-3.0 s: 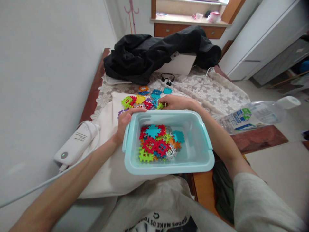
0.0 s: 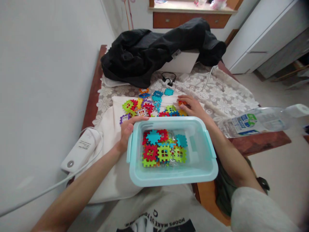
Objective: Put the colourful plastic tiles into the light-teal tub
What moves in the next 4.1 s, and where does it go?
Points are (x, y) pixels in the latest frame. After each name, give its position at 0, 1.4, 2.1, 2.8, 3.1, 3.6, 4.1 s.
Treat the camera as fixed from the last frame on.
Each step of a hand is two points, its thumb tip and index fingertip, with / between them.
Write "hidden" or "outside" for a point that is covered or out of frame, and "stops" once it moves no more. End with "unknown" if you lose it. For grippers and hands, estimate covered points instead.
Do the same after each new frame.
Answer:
bunch of orange, yellow and grey tiles: (182, 105) (190, 104) (196, 102) (163, 134) (158, 138) stops
bunch of red, orange and purple tiles: hidden hidden hidden hidden (198, 120) (191, 111) hidden
right hand: (179, 106)/(176, 102) (187, 97)/(192, 105) (201, 84)/(197, 99) (182, 133)/(162, 137) (206, 98)/(187, 103) (190, 123)/(185, 115) (192, 123)/(186, 114)

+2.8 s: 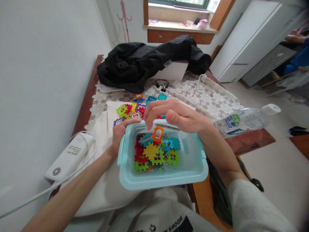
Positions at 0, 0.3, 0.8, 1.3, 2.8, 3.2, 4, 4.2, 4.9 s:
bunch of orange, yellow and grey tiles: (156, 135) (152, 140) (152, 140) (152, 140) (152, 140) (152, 140) (152, 140) (152, 140) hidden
bunch of red, orange and purple tiles: hidden (188, 119) (184, 114) hidden (192, 117) (191, 116) (200, 119) (211, 114) (152, 154)
right hand: (167, 123)/(152, 134) (193, 99)/(178, 104) (184, 126)/(179, 118) (185, 126)/(179, 117) (190, 121)/(189, 118) (191, 121)/(190, 120) (198, 117)/(199, 120) (209, 110)/(209, 114) (171, 112)/(170, 107)

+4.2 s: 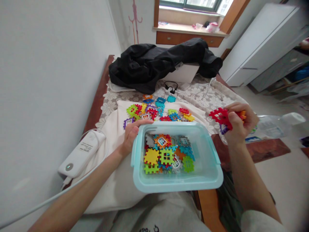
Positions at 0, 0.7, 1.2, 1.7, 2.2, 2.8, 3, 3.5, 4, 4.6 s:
bunch of red, orange and purple tiles: (225, 119) (162, 155) stops
red square tile: (184, 111) (183, 111) (187, 109) (201, 131) (185, 163) (185, 163) (185, 163) hidden hidden hidden
orange tile with white window: hidden hidden hidden (187, 116) (187, 113) (205, 129) (189, 161) stops
yellow square tile: hidden hidden hidden hidden hidden (189, 116) (187, 116) (191, 108) (181, 165) (181, 165)
blue and yellow tile pair: hidden hidden hidden hidden hidden (174, 116) (174, 116) (174, 116) (174, 116) (188, 104)
right hand: (226, 115)/(224, 118) (181, 114)/(179, 109) (185, 109)/(183, 109) (209, 109)/(194, 113) (182, 114)/(184, 114) (206, 101)/(192, 109) (186, 109)/(187, 112) (192, 104)/(191, 108) (179, 116)/(179, 114) (190, 102)/(190, 108)

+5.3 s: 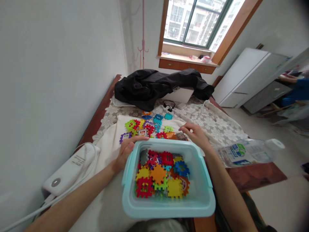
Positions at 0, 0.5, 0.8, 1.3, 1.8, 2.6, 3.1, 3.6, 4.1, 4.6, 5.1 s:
grey tile with white window: (181, 136) (185, 136) (191, 131) (166, 187) (166, 187) (166, 187) (166, 187) (166, 187) hidden hidden hidden
orange plastic tile: (171, 135) (171, 135) (171, 135) (174, 136) (180, 132) (179, 177) stops
lime-green gear tile: (168, 130) (168, 130) (168, 130) (168, 130) (168, 130) (171, 133) (174, 135) (163, 188) stops
right hand: (181, 129)/(179, 133) (181, 132)/(184, 130) (190, 124)/(196, 126) (171, 134)/(170, 130) (180, 127)/(182, 128) (168, 137)/(166, 131) (174, 133)/(175, 130) (184, 131)/(179, 137) (172, 144)/(169, 141) (173, 141)/(168, 135) (171, 144)/(166, 131)

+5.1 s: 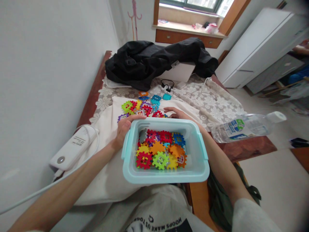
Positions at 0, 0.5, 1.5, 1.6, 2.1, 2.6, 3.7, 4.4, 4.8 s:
blue and teal tile pair: (167, 116) (167, 115) (171, 144) stops
yellow gear and blue square tiles: hidden hidden (167, 117) (167, 117) (167, 117) (174, 118) (171, 149) stops
right hand: (169, 123)/(164, 111) (169, 121)/(167, 113) (178, 117)/(176, 116) (180, 121)/(178, 120) (182, 127)/(177, 126) (176, 127)/(172, 123) (180, 115)/(176, 111) (174, 129)/(171, 126) (171, 128)/(169, 124)

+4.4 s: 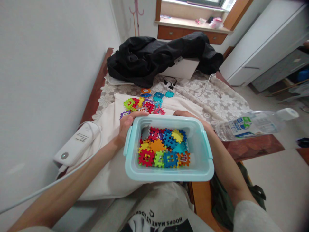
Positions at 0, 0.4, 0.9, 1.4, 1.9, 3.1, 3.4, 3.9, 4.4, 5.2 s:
light-teal plastic tub: (168, 147) (169, 148) (169, 148) (169, 150) (167, 155) (168, 148) (168, 150) (167, 149) stops
bunch of yellow, red and white tiles: hidden hidden hidden (194, 107) (158, 143) stops
left hand: (133, 117)/(147, 117) (133, 117)/(147, 117) (133, 116)/(147, 116) (132, 117)/(147, 117) (130, 119)/(145, 118) (128, 121)/(144, 119) (128, 121)/(143, 119) (128, 119)/(143, 118) stops
right hand: (176, 126)/(173, 123) (174, 125)/(171, 121) (173, 124)/(172, 119) (198, 105)/(197, 100) (188, 124)/(184, 119) (192, 138)/(184, 128) (193, 136)/(188, 123) (194, 136)/(189, 128) (195, 135)/(189, 133) (208, 129)/(207, 132)

